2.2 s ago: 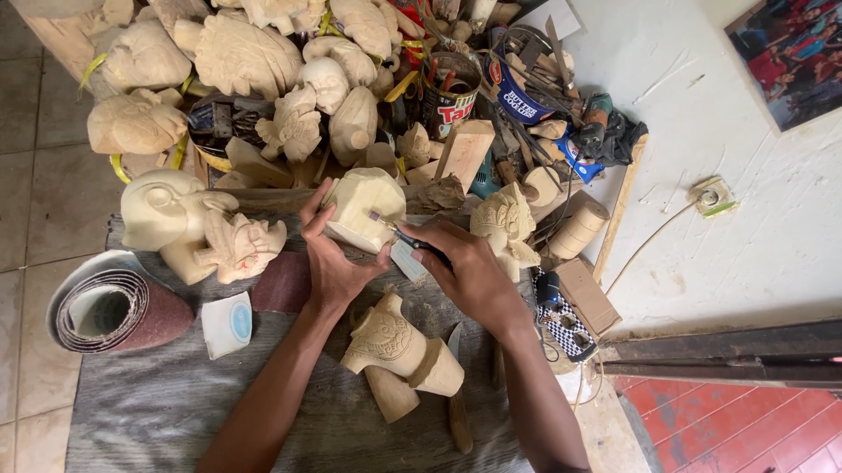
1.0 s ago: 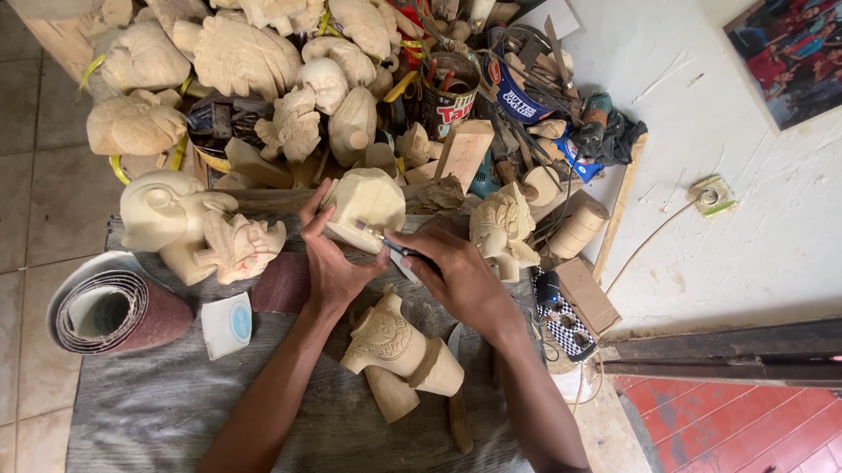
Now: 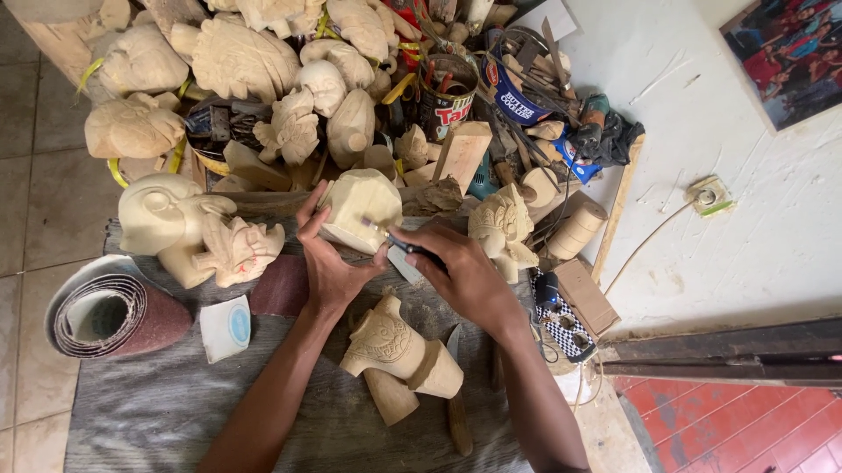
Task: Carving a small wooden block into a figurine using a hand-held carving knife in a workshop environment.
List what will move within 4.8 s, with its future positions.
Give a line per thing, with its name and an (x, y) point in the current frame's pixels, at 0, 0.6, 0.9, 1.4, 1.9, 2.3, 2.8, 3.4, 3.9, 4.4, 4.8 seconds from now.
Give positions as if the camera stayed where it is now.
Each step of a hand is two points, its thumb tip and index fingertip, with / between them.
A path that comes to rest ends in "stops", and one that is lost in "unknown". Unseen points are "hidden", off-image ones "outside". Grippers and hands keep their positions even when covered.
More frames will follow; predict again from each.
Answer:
right hand: (408, 260)/(388, 236) (409, 260)/(389, 237) (412, 251)/(392, 227) (402, 266)/(380, 241) (410, 249)/(391, 221) (419, 248)/(399, 221) (410, 253)/(390, 224) (416, 249)/(396, 223) (417, 262)/(398, 235) (419, 249)/(399, 221) (415, 250)/(397, 224)

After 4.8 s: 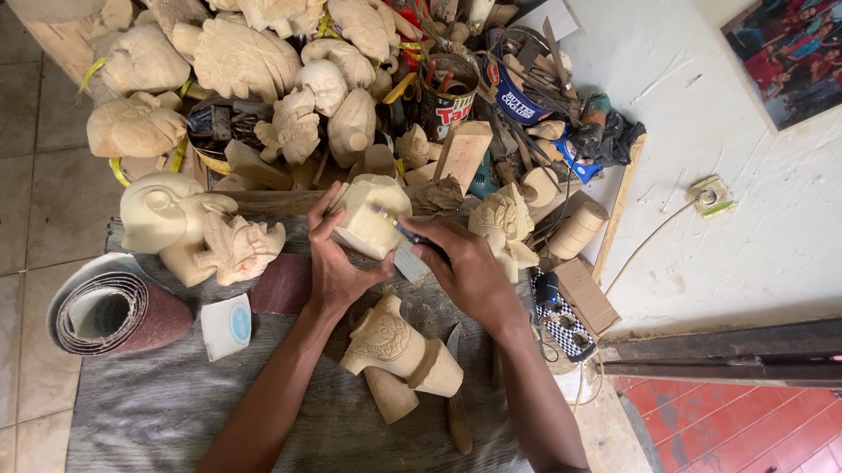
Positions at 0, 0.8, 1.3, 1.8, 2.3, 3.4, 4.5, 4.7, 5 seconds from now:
black rotary carving tool: (417, 239) (430, 228) (418, 226) (414, 231) (419, 223) (432, 219) (425, 224) (413, 237) (420, 231)
left hand: (396, 252)/(343, 212) (395, 252)/(343, 214) (395, 252)/(344, 214) (396, 253)/(345, 215) (394, 251)/(344, 215) (398, 255)/(355, 219) (384, 244)/(328, 207) stops
right hand: (414, 250)/(397, 223) (432, 260)/(409, 210) (418, 245)/(406, 209) (418, 246)/(400, 214) (422, 236)/(410, 207) (439, 234)/(427, 207) (427, 245)/(414, 211) (420, 254)/(399, 221) (420, 243)/(403, 212)

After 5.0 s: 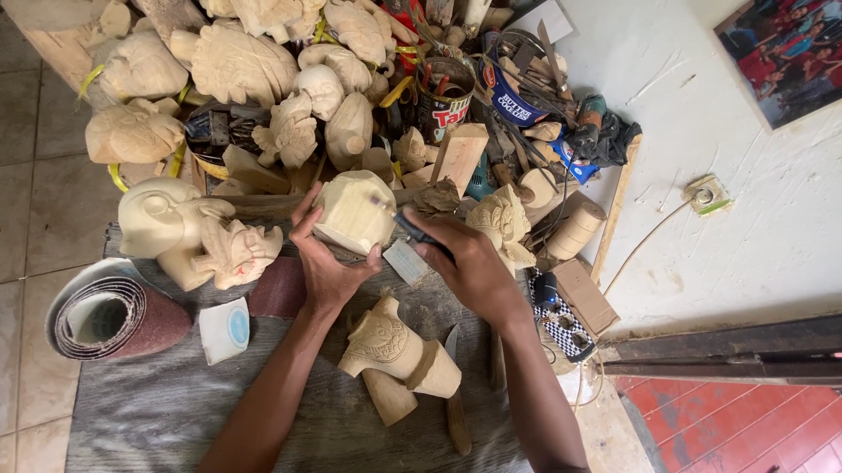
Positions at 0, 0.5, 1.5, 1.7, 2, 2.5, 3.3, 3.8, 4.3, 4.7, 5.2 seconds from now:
black rotary carving tool: (416, 233) (404, 248) (427, 223) (427, 214) (410, 224) (415, 227) (415, 230) (398, 247) (394, 250) (393, 248) (401, 239)
left hand: (382, 246)/(321, 209) (381, 244)/(319, 206) (365, 243)/(311, 207) (375, 247)/(327, 202) (377, 252)/(329, 206) (389, 251)/(328, 211) (380, 244)/(313, 210) stops
right hand: (416, 245)/(398, 214) (412, 272)/(388, 233) (424, 242)/(412, 203) (425, 229)/(419, 188) (413, 242)/(403, 199) (416, 242)/(403, 204) (414, 244)/(400, 215) (402, 269)/(384, 240) (393, 267)/(372, 236) (392, 269)/(373, 238) (402, 254)/(383, 218)

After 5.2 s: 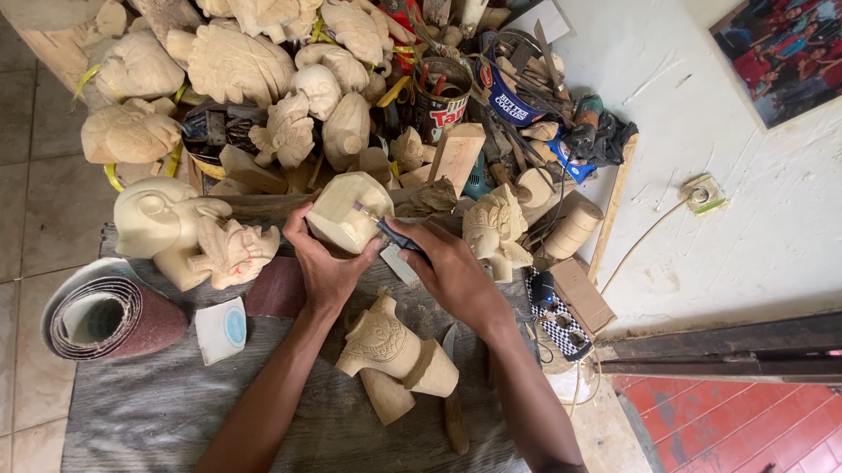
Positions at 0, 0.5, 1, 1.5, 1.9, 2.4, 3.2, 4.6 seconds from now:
black rotary carving tool: (399, 238) (402, 239) (390, 252) (401, 237) (400, 237) (400, 242) (396, 245) (416, 230)
right hand: (400, 254)/(381, 218) (403, 256)/(384, 225) (392, 274)/(372, 244) (398, 253)/(379, 221) (401, 256)/(386, 223) (400, 259)/(381, 228) (393, 258)/(375, 229) (405, 244)/(401, 205)

